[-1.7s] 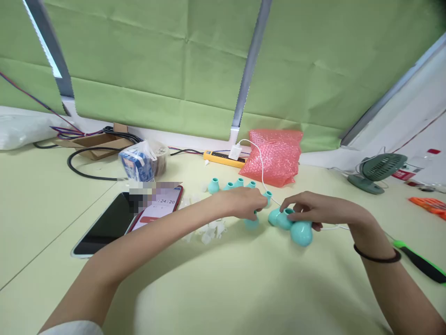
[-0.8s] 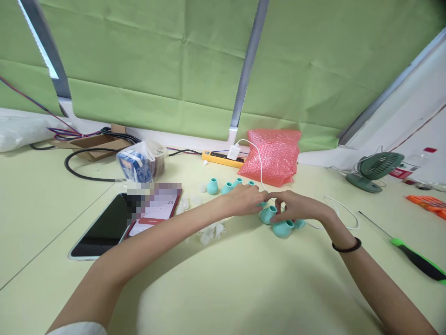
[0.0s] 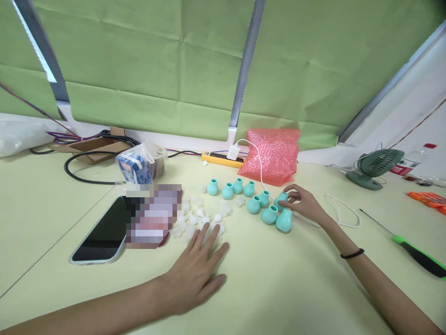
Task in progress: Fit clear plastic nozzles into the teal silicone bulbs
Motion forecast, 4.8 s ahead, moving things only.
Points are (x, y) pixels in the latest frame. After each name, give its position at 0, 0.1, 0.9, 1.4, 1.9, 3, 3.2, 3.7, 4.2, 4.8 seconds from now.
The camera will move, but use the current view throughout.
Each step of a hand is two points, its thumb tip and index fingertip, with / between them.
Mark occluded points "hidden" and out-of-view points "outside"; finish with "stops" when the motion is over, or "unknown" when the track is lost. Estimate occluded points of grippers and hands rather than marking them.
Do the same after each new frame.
clear plastic nozzle: hidden hidden (223, 266) hidden hidden (213, 253) (210, 254) (219, 261) (220, 249) (221, 254)
left hand: (223, 275)/(231, 245) (221, 277)/(231, 248) (213, 279)/(230, 253) (201, 280)/(226, 264) (207, 259)/(224, 249) (196, 251)/(215, 246) (200, 248)/(215, 245) (215, 275)/(224, 272) (213, 257)/(218, 255) (213, 257)/(218, 255)
right hand: (280, 203)/(283, 195) (279, 204)/(283, 196) (280, 207)/(285, 203) (289, 198)/(295, 192) (228, 243)/(218, 236) (231, 236)/(222, 233) (231, 237)/(223, 232) (231, 239)/(223, 238) (231, 245)/(223, 242) (226, 247)/(220, 239)

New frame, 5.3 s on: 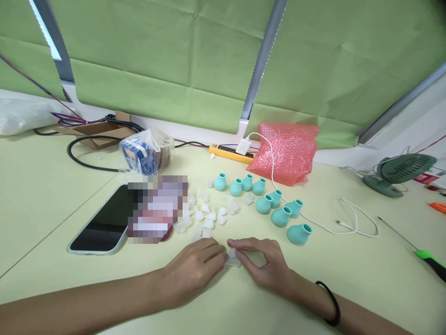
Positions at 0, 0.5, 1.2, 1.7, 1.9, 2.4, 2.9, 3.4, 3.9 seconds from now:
right hand: (240, 253)/(230, 245) (240, 253)/(232, 247) (245, 261)/(232, 251) (253, 282)/(241, 250) (254, 297)/(237, 256) (247, 321)/(232, 294) (252, 296)/(245, 253) (250, 286)/(242, 255) (247, 276)/(236, 250)

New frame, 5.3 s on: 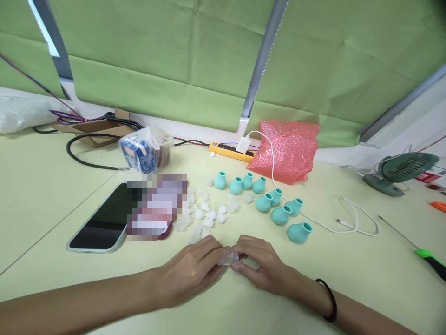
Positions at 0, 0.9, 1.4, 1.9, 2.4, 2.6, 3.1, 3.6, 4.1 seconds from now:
teal silicone bulb: (281, 215) (281, 215) (281, 215) (281, 215) (281, 215) (281, 215) (280, 217) (280, 219) (233, 268)
clear plastic nozzle: (229, 259) (228, 258) (232, 254) (230, 253) (228, 255) (228, 261) (224, 253) (228, 248) (221, 239)
left hand: (224, 264)/(239, 253) (223, 266)/(233, 254) (232, 254)/(239, 249) (230, 259)/(234, 251) (233, 265)/(233, 251) (234, 276)/(233, 252) (233, 265)/(229, 253) (229, 259)/(233, 237) (227, 248)/(219, 231)
right hand: (233, 264)/(230, 260) (233, 264)/(231, 259) (235, 263)/(233, 252) (237, 259)/(231, 251) (236, 264)/(230, 255) (239, 269)/(232, 257) (257, 237)/(256, 216) (286, 217)/(297, 222) (240, 283)/(239, 266)

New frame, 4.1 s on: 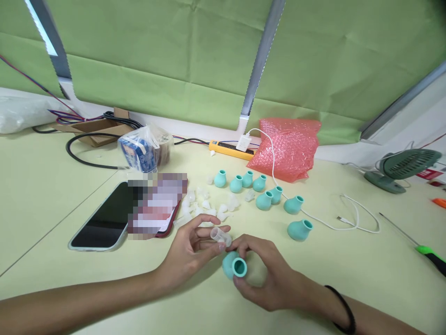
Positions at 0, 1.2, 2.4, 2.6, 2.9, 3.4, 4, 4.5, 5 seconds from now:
teal silicone bulb: (233, 265) (247, 261) (235, 268) (235, 269) (237, 269) (242, 262) (248, 257) (249, 262) (247, 268)
clear plastic nozzle: (221, 236) (223, 256) (218, 266) (218, 266) (217, 266) (221, 256) (227, 247) (226, 252) (225, 257)
white silicone tip: hidden hidden hidden hidden hidden (205, 222) (209, 241) (209, 242) (210, 249)
left hand: (227, 245)/(219, 229) (232, 271)/(232, 264) (198, 266)/(200, 273) (199, 266)/(200, 273) (198, 257)/(205, 255) (191, 229)/(202, 235) (214, 257)/(221, 241) (215, 260)/(215, 250) (215, 268)/(216, 260)
right hand: (240, 280)/(239, 263) (248, 259)/(236, 248) (230, 277)/(226, 272) (226, 281)/(224, 270) (224, 277)/(222, 261) (227, 269)/(227, 262) (232, 261)/(233, 246) (232, 265)/(234, 247) (234, 271)/(234, 251)

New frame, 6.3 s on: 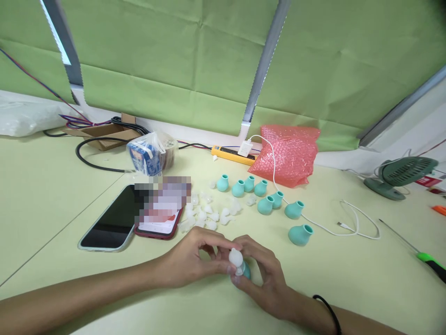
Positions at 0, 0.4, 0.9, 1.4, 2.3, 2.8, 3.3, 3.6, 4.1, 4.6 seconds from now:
teal silicone bulb: (244, 271) (244, 272) (231, 204) (200, 172) stops
clear plastic nozzle: (238, 266) (239, 268) (224, 185) (201, 160) (203, 163) stops
white silicone tip: (236, 257) (236, 257) (220, 175) (202, 153) (204, 157) stops
clear plastic nozzle: hidden hidden hidden hidden hidden hidden hidden (254, 285) (248, 283) (232, 251)
left hand: (236, 273)/(244, 256) (234, 270)/(244, 254) (212, 258)/(222, 226) (214, 284)/(233, 268) (220, 282)/(227, 245) (222, 280)/(232, 253) (223, 281)/(238, 259) (237, 319)/(267, 298) (235, 306)/(259, 277) (226, 263)/(238, 265)
right hand: (235, 275)/(231, 263) (233, 276)/(230, 268) (216, 194)/(217, 186) (198, 164)/(197, 149) (230, 222)/(219, 214) (242, 229)/(237, 219) (251, 236)/(249, 229) (249, 232)/(247, 231) (245, 238)/(235, 235) (240, 243)/(233, 238)

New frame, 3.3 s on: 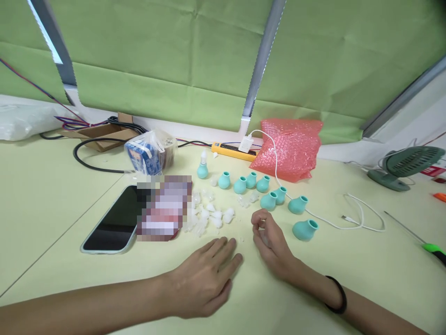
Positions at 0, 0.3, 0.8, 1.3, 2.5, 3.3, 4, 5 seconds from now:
clear plastic nozzle: hidden (260, 286) (255, 284) (236, 251) (232, 256) stops
left hand: (228, 283)/(243, 259) (244, 322)/(275, 300) (242, 308)/(266, 278) (231, 264)/(243, 265) (229, 253)/(228, 264) stops
right hand: (256, 235)/(253, 228) (253, 231)/(251, 230) (249, 237)/(238, 234) (244, 242)/(237, 237) (239, 254)/(230, 251) (239, 254)/(227, 248) (238, 255)/(227, 250) (237, 256)/(226, 253)

